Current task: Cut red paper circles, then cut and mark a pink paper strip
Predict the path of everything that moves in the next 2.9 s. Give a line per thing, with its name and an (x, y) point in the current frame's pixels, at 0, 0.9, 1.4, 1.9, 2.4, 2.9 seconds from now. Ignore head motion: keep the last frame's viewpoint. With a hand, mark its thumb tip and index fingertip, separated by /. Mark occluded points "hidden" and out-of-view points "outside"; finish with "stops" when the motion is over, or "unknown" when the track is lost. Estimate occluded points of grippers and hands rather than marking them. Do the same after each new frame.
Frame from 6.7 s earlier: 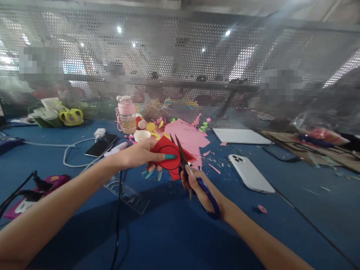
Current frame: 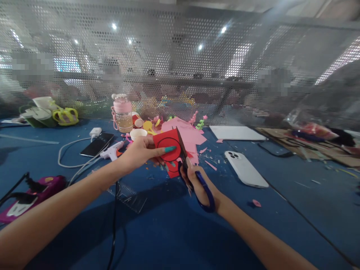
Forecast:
left hand: (173, 152)/(169, 152) (174, 154)/(168, 156) (171, 155)/(167, 154) (169, 156)/(163, 157) (168, 159)/(163, 159) (167, 158)/(162, 159)

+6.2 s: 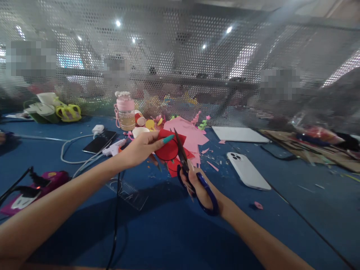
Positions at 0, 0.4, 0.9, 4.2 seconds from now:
left hand: (173, 143)/(169, 145) (174, 155)/(170, 149) (175, 157)/(173, 150) (169, 158)/(167, 150)

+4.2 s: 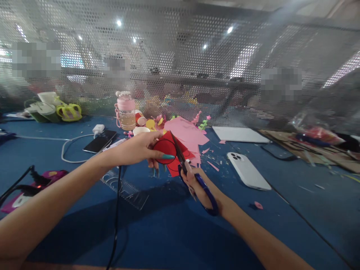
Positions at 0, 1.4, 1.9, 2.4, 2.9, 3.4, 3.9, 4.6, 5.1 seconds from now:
red paper with drawn circle: (166, 149) (174, 145) (173, 145) (172, 145) (172, 147) stops
left hand: (169, 157)/(167, 149) (172, 151)/(169, 151) (170, 149)/(169, 151) (170, 148)/(170, 149) (170, 149)/(171, 152) stops

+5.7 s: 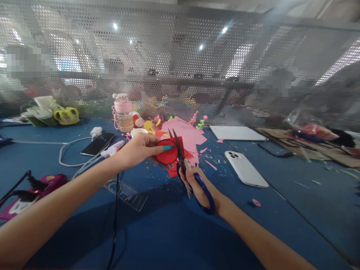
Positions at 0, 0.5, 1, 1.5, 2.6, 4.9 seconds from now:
left hand: (169, 150)/(169, 150) (169, 152)/(167, 155) (168, 153)/(166, 157) (168, 153)/(165, 157) (167, 147)/(166, 148) (169, 153)/(168, 153)
right hand: (185, 167)/(184, 180) (184, 169)/(182, 181) (183, 167)/(183, 180) (172, 166)/(181, 180) (185, 166)/(185, 179) (182, 162)/(181, 178)

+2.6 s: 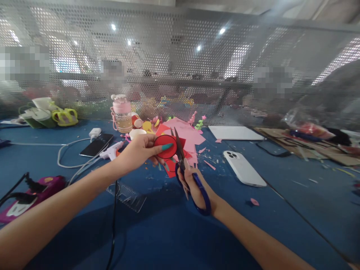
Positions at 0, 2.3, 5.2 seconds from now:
red paper with drawn circle: (166, 146) (166, 151) (163, 153)
right hand: (184, 167)/(184, 180) (180, 162)/(180, 179) (176, 163)/(182, 180)

